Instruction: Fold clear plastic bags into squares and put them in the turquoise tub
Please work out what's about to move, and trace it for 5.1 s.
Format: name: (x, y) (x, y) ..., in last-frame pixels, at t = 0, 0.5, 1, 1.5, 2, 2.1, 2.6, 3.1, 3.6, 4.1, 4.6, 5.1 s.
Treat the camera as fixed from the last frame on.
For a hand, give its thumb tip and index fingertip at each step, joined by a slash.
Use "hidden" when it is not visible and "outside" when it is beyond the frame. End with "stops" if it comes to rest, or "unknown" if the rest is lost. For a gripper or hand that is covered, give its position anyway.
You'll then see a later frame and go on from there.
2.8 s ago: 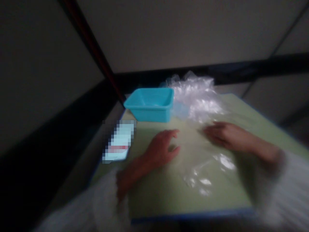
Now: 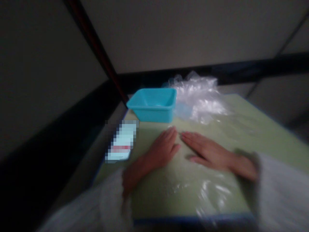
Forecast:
clear plastic bag: (194, 170) (195, 171) (196, 168) (197, 166) (199, 166) (199, 166) (201, 164) (202, 154) (197, 153) stops
left hand: (179, 147)/(178, 133) (178, 147)/(177, 133) (178, 144)/(177, 131) (210, 200)/(207, 167) outside/(209, 165) outside/(214, 174) (209, 228)/(200, 213) (200, 173)/(199, 180) (184, 153)/(184, 158) (208, 198)/(212, 170) (210, 209)/(216, 173) (210, 210)/(214, 174)
right hand: (190, 162)/(181, 139) (198, 160)/(190, 136) (206, 157)/(198, 134) (207, 183)/(193, 150) (239, 195)/(207, 145) (236, 189)/(207, 142) (221, 152)/(209, 140) (222, 153)/(215, 150) (220, 158)/(207, 143) (220, 156)/(217, 156) (218, 148)/(214, 148) (221, 161)/(224, 167)

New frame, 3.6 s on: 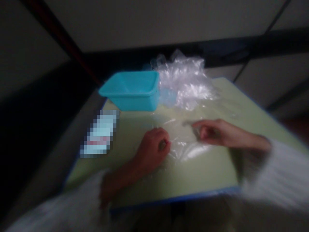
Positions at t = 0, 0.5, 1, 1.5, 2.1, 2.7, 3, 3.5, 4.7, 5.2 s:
clear plastic bag: (181, 140) (179, 138) (180, 138) (180, 138) (181, 137) (181, 136) (181, 136) (181, 135) (182, 135) (171, 143)
left hand: (168, 142)/(167, 146) (188, 181)/(194, 155) (190, 190)/(197, 158) (190, 191)/(196, 158) (191, 190)/(195, 155) (188, 189)/(195, 156) (189, 190)/(196, 158) (189, 187)/(196, 158) (190, 189)/(197, 155) (157, 124)/(158, 117)
right hand: (202, 144)/(191, 130) (201, 141)/(199, 142) (200, 134)/(197, 134) (202, 146)/(205, 151) (211, 131)/(218, 135) (203, 145)/(205, 149) (205, 148)/(211, 151) (200, 146)/(206, 151) (218, 146)/(222, 147) (184, 151)/(173, 133)

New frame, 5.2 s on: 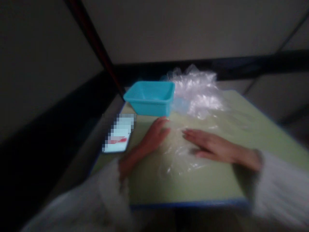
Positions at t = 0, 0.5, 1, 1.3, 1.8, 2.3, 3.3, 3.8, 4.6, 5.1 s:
clear plastic bag: (182, 148) (182, 149) (183, 151) (184, 152) (185, 151) (186, 152) (189, 151) (192, 150) stops
left hand: (169, 129)/(170, 123) (167, 128)/(171, 123) (170, 129)/(174, 130) (173, 137)/(177, 138) (178, 140)/(182, 131) (179, 150)/(185, 134) (181, 152)/(187, 137) (176, 139)/(182, 134) (175, 137)/(180, 133) (178, 142)/(183, 133)
right hand: (196, 157)/(185, 138) (194, 156)/(184, 140) (196, 146)/(189, 138) (196, 144)/(190, 133) (194, 148)/(187, 133) (193, 149)/(186, 131) (198, 140)/(192, 128) (209, 130)/(205, 128) (207, 146)/(196, 138) (197, 149)/(188, 130)

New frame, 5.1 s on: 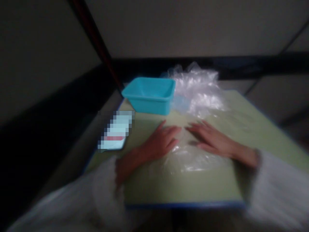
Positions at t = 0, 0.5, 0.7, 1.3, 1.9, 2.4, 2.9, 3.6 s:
clear plastic bag: (191, 151) (191, 150) (190, 150) (192, 154) (187, 160) (184, 160) stops
left hand: (178, 141)/(182, 132) (176, 139)/(181, 134) (172, 134)/(177, 127) (171, 133)/(175, 124) (171, 133)/(175, 123) (168, 131)/(170, 121) (172, 135)/(174, 123) (171, 134)/(174, 124)
right hand: (196, 148)/(188, 129) (197, 147)/(189, 130) (204, 148)/(193, 134) (209, 161)/(194, 151) (207, 182)/(190, 164) (213, 192)/(192, 176) (206, 175)/(190, 161) (209, 170)/(195, 166)

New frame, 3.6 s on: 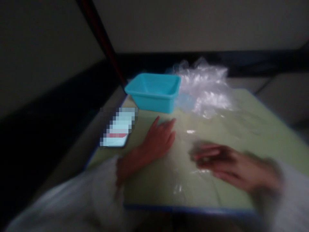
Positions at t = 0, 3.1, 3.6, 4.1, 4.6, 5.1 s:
clear plastic bag: (186, 164) (183, 165) (182, 155) (190, 144) (187, 135) (185, 142)
left hand: (174, 133)/(177, 123) (164, 139)/(176, 141) (165, 191)/(187, 154) (182, 156)/(185, 155) (179, 152)/(186, 151) (174, 139)/(182, 142)
right hand: (214, 173)/(199, 168) (214, 195)/(215, 205) (212, 171)/(212, 173) (224, 157)/(209, 145) (207, 142)/(207, 145) (204, 140)/(207, 146)

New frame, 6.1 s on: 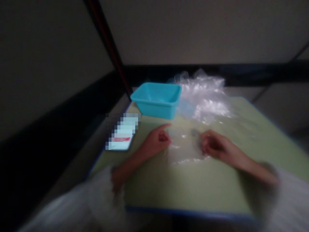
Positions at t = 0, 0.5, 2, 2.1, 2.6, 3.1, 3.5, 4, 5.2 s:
left hand: (171, 143)/(171, 125) (177, 148)/(181, 132) (184, 167)/(189, 145) (178, 149)/(180, 136) (170, 140)/(171, 131) (187, 171)/(193, 149) (189, 184)/(195, 152) (170, 149)/(179, 136) (182, 176)/(190, 145)
right hand: (202, 150)/(203, 142) (202, 146)/(204, 143) (205, 145)/(199, 135) (205, 144)/(198, 135) (206, 145)/(200, 139) (205, 148)/(198, 139) (206, 145)/(196, 137) (205, 146)/(197, 138) (203, 170)/(192, 143)

